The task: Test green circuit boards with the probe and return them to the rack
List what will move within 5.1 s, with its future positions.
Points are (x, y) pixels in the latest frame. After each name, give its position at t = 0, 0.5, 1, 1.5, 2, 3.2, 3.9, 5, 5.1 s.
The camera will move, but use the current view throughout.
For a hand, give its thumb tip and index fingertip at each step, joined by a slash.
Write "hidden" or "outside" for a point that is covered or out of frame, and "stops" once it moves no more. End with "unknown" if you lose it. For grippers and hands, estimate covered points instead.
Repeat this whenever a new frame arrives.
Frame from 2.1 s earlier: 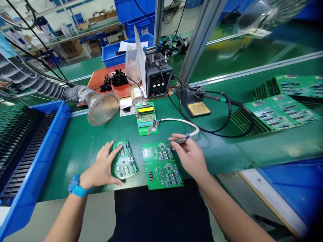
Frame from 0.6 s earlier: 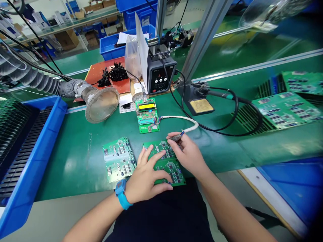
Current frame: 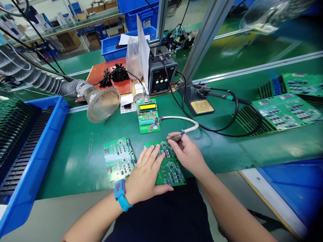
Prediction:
test probe with white cable: (177, 138) (177, 138) (177, 137) (189, 157) (186, 162) stops
right hand: (170, 140)/(168, 136) (170, 139)/(168, 136) (169, 140)/(168, 136) (179, 156)/(177, 151) (179, 164)/(176, 158) stops

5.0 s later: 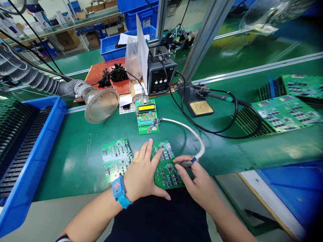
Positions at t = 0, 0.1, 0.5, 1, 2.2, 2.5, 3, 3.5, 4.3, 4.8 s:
test probe with white cable: (186, 163) (186, 163) (191, 162) (178, 140) (173, 140) (174, 141) (174, 140) (175, 140) stops
green circuit board: (163, 165) (163, 165) (161, 167) (122, 160) (116, 160) stops
left hand: (169, 204)/(161, 150) (169, 204)/(161, 150) (166, 202)/(161, 151) (132, 184)/(125, 146) (166, 193)/(167, 172) (167, 191)/(167, 178) (166, 194)/(163, 161) (166, 196)/(162, 156) (166, 190)/(168, 181) (167, 192)/(164, 175)
right hand: (178, 164)/(175, 161) (178, 164)/(175, 161) (181, 161)/(178, 157) (170, 142)/(168, 136) (167, 142)/(166, 139) (167, 142)/(166, 140) (168, 142)/(166, 140) (168, 142)/(167, 140) (167, 142)/(167, 140) (170, 143)/(169, 139)

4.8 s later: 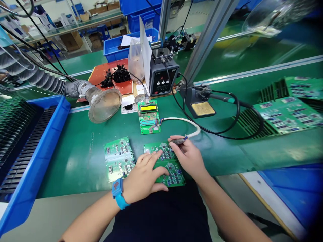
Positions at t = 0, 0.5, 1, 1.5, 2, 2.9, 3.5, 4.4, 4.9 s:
test probe with white cable: (179, 141) (188, 163) (187, 164) (187, 163) (187, 164) (187, 164) (190, 149) (177, 141) (176, 140)
green circuit board: (164, 165) (164, 165) (164, 165) (164, 165) (164, 165) (164, 165) (146, 165) (120, 159) (120, 159)
left hand: (169, 192)/(166, 175) (169, 193)/(165, 172) (169, 196)/(166, 157) (168, 198)/(164, 157) (170, 200)/(164, 157) (169, 198)/(164, 157) (147, 196)/(147, 155) (166, 192)/(170, 172) (166, 189)/(173, 180)
right hand: (172, 144)/(171, 139) (178, 163)/(177, 159) (179, 163)/(176, 162) (178, 164)/(176, 162) (179, 164)/(176, 161) (179, 164)/(176, 162) (180, 149)/(178, 145) (170, 141)/(168, 140) (170, 141)/(168, 139)

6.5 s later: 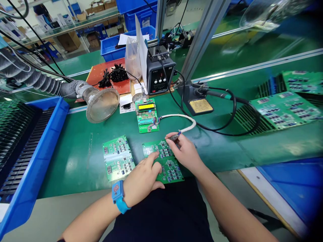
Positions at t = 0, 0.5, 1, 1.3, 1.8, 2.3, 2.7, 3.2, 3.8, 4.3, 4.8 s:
test probe with white cable: (175, 137) (175, 137) (186, 145) (189, 158) (186, 161) stops
left hand: (162, 187)/(159, 174) (162, 187)/(160, 173) (162, 187)/(160, 175) (162, 187)/(159, 175) (162, 187)/(159, 175) (162, 187)/(158, 175) (162, 188)/(160, 174) (165, 184)/(172, 167) (165, 186)/(170, 168) (165, 180)/(162, 180) (167, 184)/(164, 178)
right hand: (168, 139)/(167, 138) (168, 139)/(167, 137) (176, 145)/(176, 141) (180, 157)/(179, 154) (178, 161)/(176, 157) stops

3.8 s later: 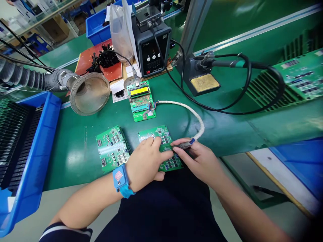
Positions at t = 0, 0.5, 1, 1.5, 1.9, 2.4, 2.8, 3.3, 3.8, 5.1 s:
test probe with white cable: (184, 145) (183, 146) (186, 146) (185, 146) (186, 146) (186, 146) (186, 146) (186, 146) (193, 143) (184, 127)
green circuit board: (159, 149) (159, 149) (159, 149) (159, 149) (159, 149) (159, 149) (159, 149) (159, 149) (159, 150) (129, 150)
left hand: (162, 174)/(167, 156) (162, 169)/(158, 169) (165, 173)/(161, 166) (165, 172)/(162, 161) (165, 171)/(162, 161) (166, 172)/(163, 162) (166, 172)/(161, 162) (168, 185)/(158, 137) (166, 182)/(158, 137) (137, 178)/(128, 135)
right hand: (175, 147)/(172, 144) (175, 147)/(173, 145) (175, 146)/(173, 145) (175, 147)/(173, 146) (175, 147)/(172, 146) (176, 147)/(172, 145) (176, 147)/(173, 145) (176, 147)/(174, 145) (180, 147)/(179, 147) (172, 130)/(172, 124)

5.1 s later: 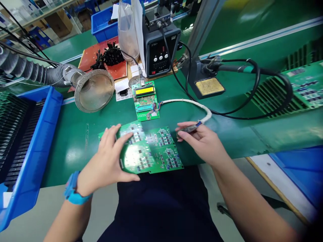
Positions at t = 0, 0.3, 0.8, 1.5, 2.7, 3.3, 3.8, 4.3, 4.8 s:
test probe with white cable: (190, 128) (178, 123) (174, 125) (174, 124) hidden hidden (174, 124) (189, 138) (187, 147)
green circuit board: (133, 149) (121, 148) (117, 149) stops
left hand: (140, 177)/(133, 134) (134, 172)/(124, 136) (161, 172)/(172, 163) (165, 171)/(171, 164) unknown
right hand: (178, 131)/(178, 126) (168, 126)/(167, 121) (165, 127)/(164, 125) (165, 126)/(165, 126) unknown

